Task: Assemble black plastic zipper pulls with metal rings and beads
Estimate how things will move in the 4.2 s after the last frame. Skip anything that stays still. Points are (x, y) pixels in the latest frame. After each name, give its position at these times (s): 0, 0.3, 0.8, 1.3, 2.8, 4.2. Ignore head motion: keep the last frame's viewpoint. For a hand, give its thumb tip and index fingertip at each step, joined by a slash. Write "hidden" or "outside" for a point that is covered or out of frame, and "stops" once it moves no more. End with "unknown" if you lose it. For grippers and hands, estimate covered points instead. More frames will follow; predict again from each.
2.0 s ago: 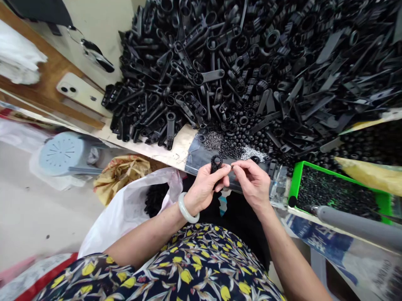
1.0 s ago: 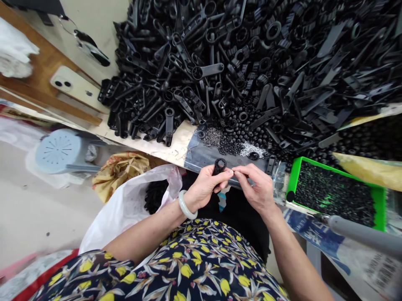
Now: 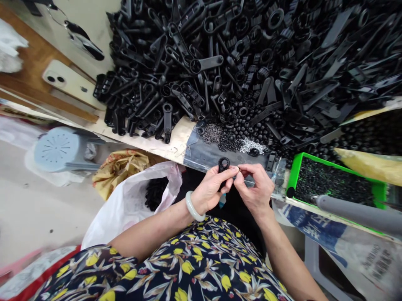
left hand: (241, 168)/(234, 176) (243, 172)/(238, 179) (236, 176)/(234, 181) (235, 176)/(239, 174) (232, 176)/(238, 176) (228, 167)/(228, 171)
right hand: (240, 173)/(238, 168) (243, 175)/(240, 171) (237, 179)/(233, 175) (233, 178)/(227, 172) (234, 175)/(231, 171) (235, 182)/(225, 168)

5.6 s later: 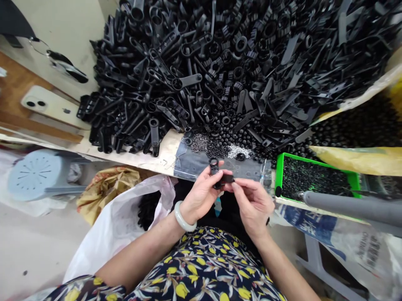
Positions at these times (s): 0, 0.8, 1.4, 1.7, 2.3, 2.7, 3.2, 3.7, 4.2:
black plastic clip body with ring end: (215, 171) (216, 176) (215, 175) (202, 169) (199, 174) (201, 172) (215, 178) (218, 192) (219, 191)
flat black plastic lever: (228, 178) (227, 184) (224, 189) hidden hidden hidden hidden hidden hidden
round black plastic cap: (241, 156) (241, 156) (241, 156) (241, 156) (238, 155) (229, 161) (215, 169) (219, 187) (220, 187)
left hand: (222, 170)/(223, 163) (219, 173)/(223, 165) (222, 176)/(227, 175) (206, 167)/(210, 170) (204, 171)/(206, 167) (205, 168)/(209, 165) (220, 179)/(225, 171) (222, 195)/(227, 183) (223, 195)/(228, 185)
right hand: (235, 187)/(236, 183) (232, 194)/(231, 183) (224, 192)/(221, 182) (231, 188)/(231, 177) (235, 157)/(234, 149) (237, 132)/(239, 117) (214, 188)/(212, 188) (214, 198)/(210, 194) (214, 197)/(214, 203)

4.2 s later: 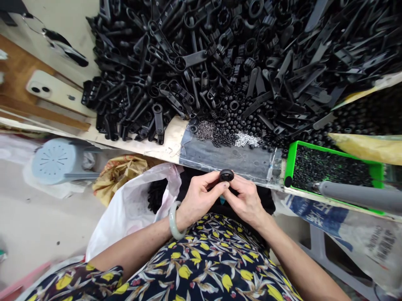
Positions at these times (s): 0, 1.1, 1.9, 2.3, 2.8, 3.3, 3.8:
black plastic clip body with ring end: (225, 179) (236, 156) (234, 159) (233, 157) (231, 158) (234, 160) (236, 159)
left hand: (230, 183)/(236, 173) (243, 155)/(249, 151) (233, 163)/(240, 152) (230, 163)/(235, 148) (227, 165)/(234, 148) (240, 162)/(242, 157) (239, 163)/(243, 159)
right hand: (221, 185)/(220, 191) (254, 148)/(251, 143) (242, 162)/(238, 157) (236, 161)/(238, 161) (233, 161)/(238, 162) (252, 150)/(250, 149) (246, 159)/(243, 158)

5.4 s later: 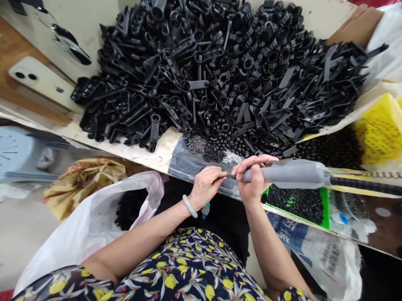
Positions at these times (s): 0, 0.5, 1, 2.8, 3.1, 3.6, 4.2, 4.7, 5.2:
black plastic clip body with ring end: (155, 132) (155, 132) (155, 132) (155, 132) (155, 132) (155, 132) (156, 125) (186, 171) (189, 176)
gray electric screwdriver: (289, 174) (277, 171) (265, 164) (314, 225) stops
left hand: (226, 178)/(229, 175) (226, 177)/(228, 176) (226, 177)/(227, 178) (178, 147)/(180, 146) (159, 149)/(161, 148) (153, 140)/(154, 141) (163, 131)/(153, 109) (190, 175)/(191, 161) (194, 179)/(195, 170)
right hand: (252, 164)/(257, 163) (245, 163)/(250, 163) (230, 160)/(232, 170) unknown

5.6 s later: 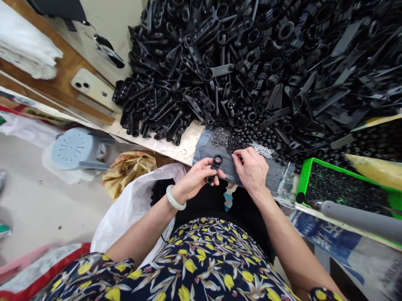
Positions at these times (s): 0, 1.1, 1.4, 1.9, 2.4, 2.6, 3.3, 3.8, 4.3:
black plastic clip body with ring end: (214, 169) (224, 176) (225, 175) (202, 150) (218, 147) (218, 145) (219, 162) (219, 165) (224, 169)
left hand: (221, 170)/(220, 164) (234, 181)/(231, 178) (235, 180)/(231, 177) (207, 153)/(204, 156) (216, 149)/(218, 148) (220, 146)/(218, 148) (235, 165)/(231, 168) (235, 169)/(230, 171) (242, 171)/(233, 178)
right hand: (235, 154)/(235, 155) (232, 174)/(223, 171) (231, 174)/(224, 170) (237, 155)/(237, 156) (237, 155)/(236, 157) (238, 156)/(236, 157) (237, 167)/(233, 166) (236, 171)/(232, 169) (241, 176)/(237, 170)

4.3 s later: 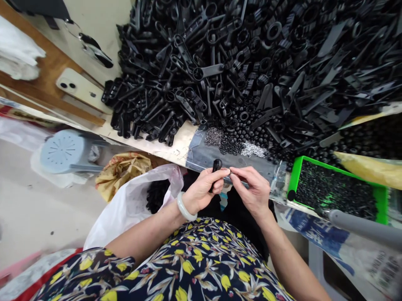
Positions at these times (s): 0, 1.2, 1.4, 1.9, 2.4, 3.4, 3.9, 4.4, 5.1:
black plastic clip body with ring end: (216, 170) (223, 179) (224, 178) (224, 179) (224, 179) (224, 178) (225, 178) (224, 180) (218, 169)
left hand: (234, 171)/(225, 178) (230, 191)/(234, 177) (230, 190)/(233, 170) (228, 191)/(227, 167) (228, 191)/(228, 168) (227, 190)/(227, 167) (228, 192)/(225, 166) (226, 193)/(226, 166) (225, 165)/(224, 167)
right hand: (233, 176)/(229, 170) (232, 183)/(229, 179) (230, 182)/(227, 179) (230, 184)/(226, 179) (231, 183)/(227, 178) (230, 181)/(228, 178) (231, 179)/(230, 185) (233, 191)/(222, 184) (252, 125)/(254, 123)

